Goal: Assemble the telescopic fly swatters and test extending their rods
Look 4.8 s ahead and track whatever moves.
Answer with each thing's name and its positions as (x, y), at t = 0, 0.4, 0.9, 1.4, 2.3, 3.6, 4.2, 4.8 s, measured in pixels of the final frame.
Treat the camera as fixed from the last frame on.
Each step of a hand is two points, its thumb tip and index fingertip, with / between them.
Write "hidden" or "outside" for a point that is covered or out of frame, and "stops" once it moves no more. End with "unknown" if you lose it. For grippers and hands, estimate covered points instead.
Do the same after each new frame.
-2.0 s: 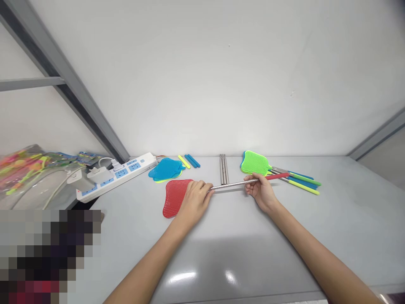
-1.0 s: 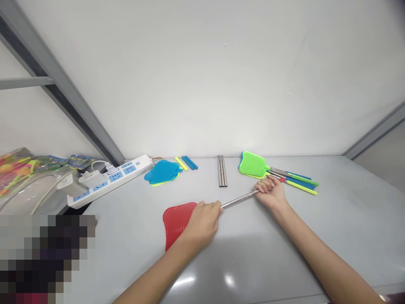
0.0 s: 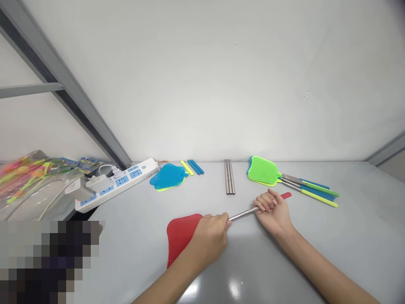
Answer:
red telescopic fly swatter: (233, 218) (228, 211) (227, 210) (227, 209) (229, 210) stops
left hand: (228, 223)/(226, 233) (223, 212)/(221, 224) (222, 211)/(222, 220) (221, 210)/(222, 218) (223, 211)/(221, 219) (224, 212)/(222, 221) stops
right hand: (269, 191)/(276, 206) (266, 190)/(271, 201) stops

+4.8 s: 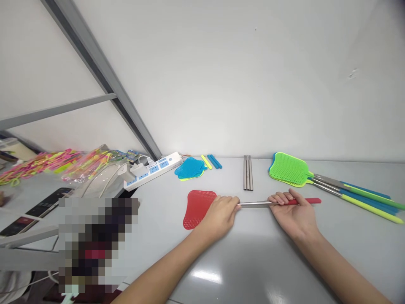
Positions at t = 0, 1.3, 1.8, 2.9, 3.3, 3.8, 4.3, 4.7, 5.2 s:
red telescopic fly swatter: (247, 204) (246, 204) (247, 205) (246, 204) (246, 205) (246, 207) (249, 212) (253, 219) (243, 210)
left hand: (239, 205)/(239, 212) (240, 205)/(239, 213) (240, 206)/(239, 213) (241, 205)/(239, 213) (241, 205)/(234, 216) (241, 207)/(235, 218) (245, 214)/(237, 224) (252, 220)/(245, 232) (246, 213)/(236, 220)
right hand: (288, 190)/(295, 200) (289, 189)/(295, 201) (289, 191)/(295, 202) (289, 189)/(295, 201) (290, 191)/(297, 205) (290, 192)/(297, 207) (292, 198)/(300, 216) (280, 200)/(289, 218) (275, 195)/(282, 207)

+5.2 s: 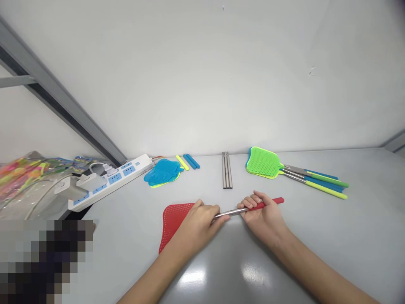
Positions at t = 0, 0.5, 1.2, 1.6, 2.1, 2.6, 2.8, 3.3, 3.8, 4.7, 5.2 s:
red telescopic fly swatter: (224, 214) (224, 215) (222, 225) (222, 227) (222, 230) (220, 224) stops
silver telescopic metal rod: (223, 170) (223, 170) (218, 170) (164, 145) (148, 142) (152, 144) (150, 145) (127, 150) (149, 151) (157, 153) (197, 169)
left hand: (227, 217)/(217, 226) (227, 183)/(221, 183) (217, 186)/(219, 191) (176, 172)/(182, 176) (164, 172)/(168, 177) (170, 175)/(173, 177) (166, 174)/(172, 173) (145, 167)/(152, 171) (159, 169)/(162, 171) (168, 173)/(166, 170) (194, 183)/(196, 186)

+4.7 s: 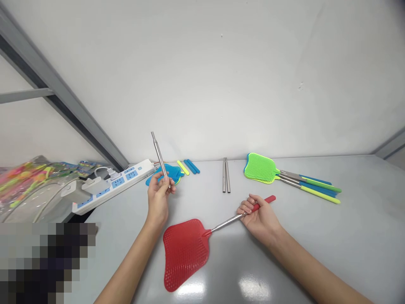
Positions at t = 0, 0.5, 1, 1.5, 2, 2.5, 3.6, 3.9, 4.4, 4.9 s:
red telescopic fly swatter: (219, 226) (218, 227) (219, 224) (220, 227) (217, 225) (216, 232) (228, 226) (229, 229) (230, 232) (223, 217)
silver telescopic metal rod: (160, 159) (197, 174) (213, 175) (221, 173) (223, 175) (225, 171) (225, 174) stops
left hand: (170, 177)/(168, 175) (194, 187)/(197, 190) (213, 185)/(211, 187) (223, 181)/(220, 182) (229, 185)/(225, 181) (233, 188)/(232, 179) (220, 229)/(220, 241) (220, 232)/(220, 244) (223, 235)/(220, 250) (217, 220)/(219, 227)
right hand: (249, 194)/(255, 203) (248, 193)/(253, 203) (249, 193)/(255, 201) (249, 192)/(255, 201) (247, 193)/(245, 193) (243, 194)/(235, 189) (255, 197)/(262, 213) (257, 199)/(265, 217) (252, 201)/(260, 220) (255, 192)/(261, 202)

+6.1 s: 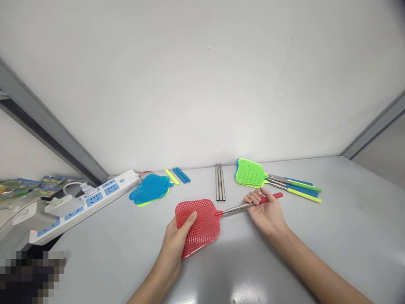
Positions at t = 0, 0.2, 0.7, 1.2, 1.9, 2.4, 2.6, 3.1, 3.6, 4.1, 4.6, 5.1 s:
red telescopic fly swatter: (227, 210) (227, 210) (230, 212) (231, 218) (228, 218) (228, 218) (229, 218) (229, 218) (230, 216) (232, 217) (229, 218) (228, 219)
left hand: (196, 212)/(198, 209) (197, 213)/(199, 211) (201, 216)/(202, 213) (199, 222)/(200, 219) (196, 225)/(197, 224) (196, 225)/(197, 224) (197, 224)/(197, 224) (198, 224)/(198, 224) (200, 224)/(199, 222) (200, 225)/(201, 222) (199, 223)/(199, 218) (198, 224)/(198, 221)
right hand: (260, 188)/(264, 196) (261, 187)/(264, 194) (273, 185)/(278, 191) (274, 191)/(280, 198) (272, 190)/(278, 199) (269, 190)/(275, 199) (270, 189)/(276, 199) (270, 190)/(275, 200) (268, 185)/(273, 191) (275, 184)/(282, 193) (274, 187)/(282, 197) (275, 187)/(282, 198)

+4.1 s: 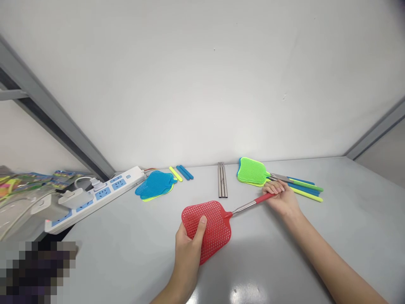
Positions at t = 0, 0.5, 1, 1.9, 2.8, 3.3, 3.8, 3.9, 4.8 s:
red telescopic fly swatter: (234, 212) (231, 213) (230, 214) (231, 213) (231, 212) (231, 212) (230, 210) (227, 207) (215, 201)
left hand: (204, 218)/(205, 216) (203, 217)/(202, 213) (202, 218)/(201, 215) (202, 216)/(204, 215) (202, 215)/(204, 214) (202, 215)/(205, 213) (202, 211)/(203, 211) (199, 207)/(201, 207) (188, 200)/(189, 199)
right hand: (276, 182)/(283, 190) (276, 184)/(283, 194) (276, 185)/(283, 195) (277, 188)/(283, 196) (275, 191)/(280, 195) (274, 191)/(280, 195) (270, 188)/(277, 194) (267, 185)/(271, 190) (256, 181)/(233, 183)

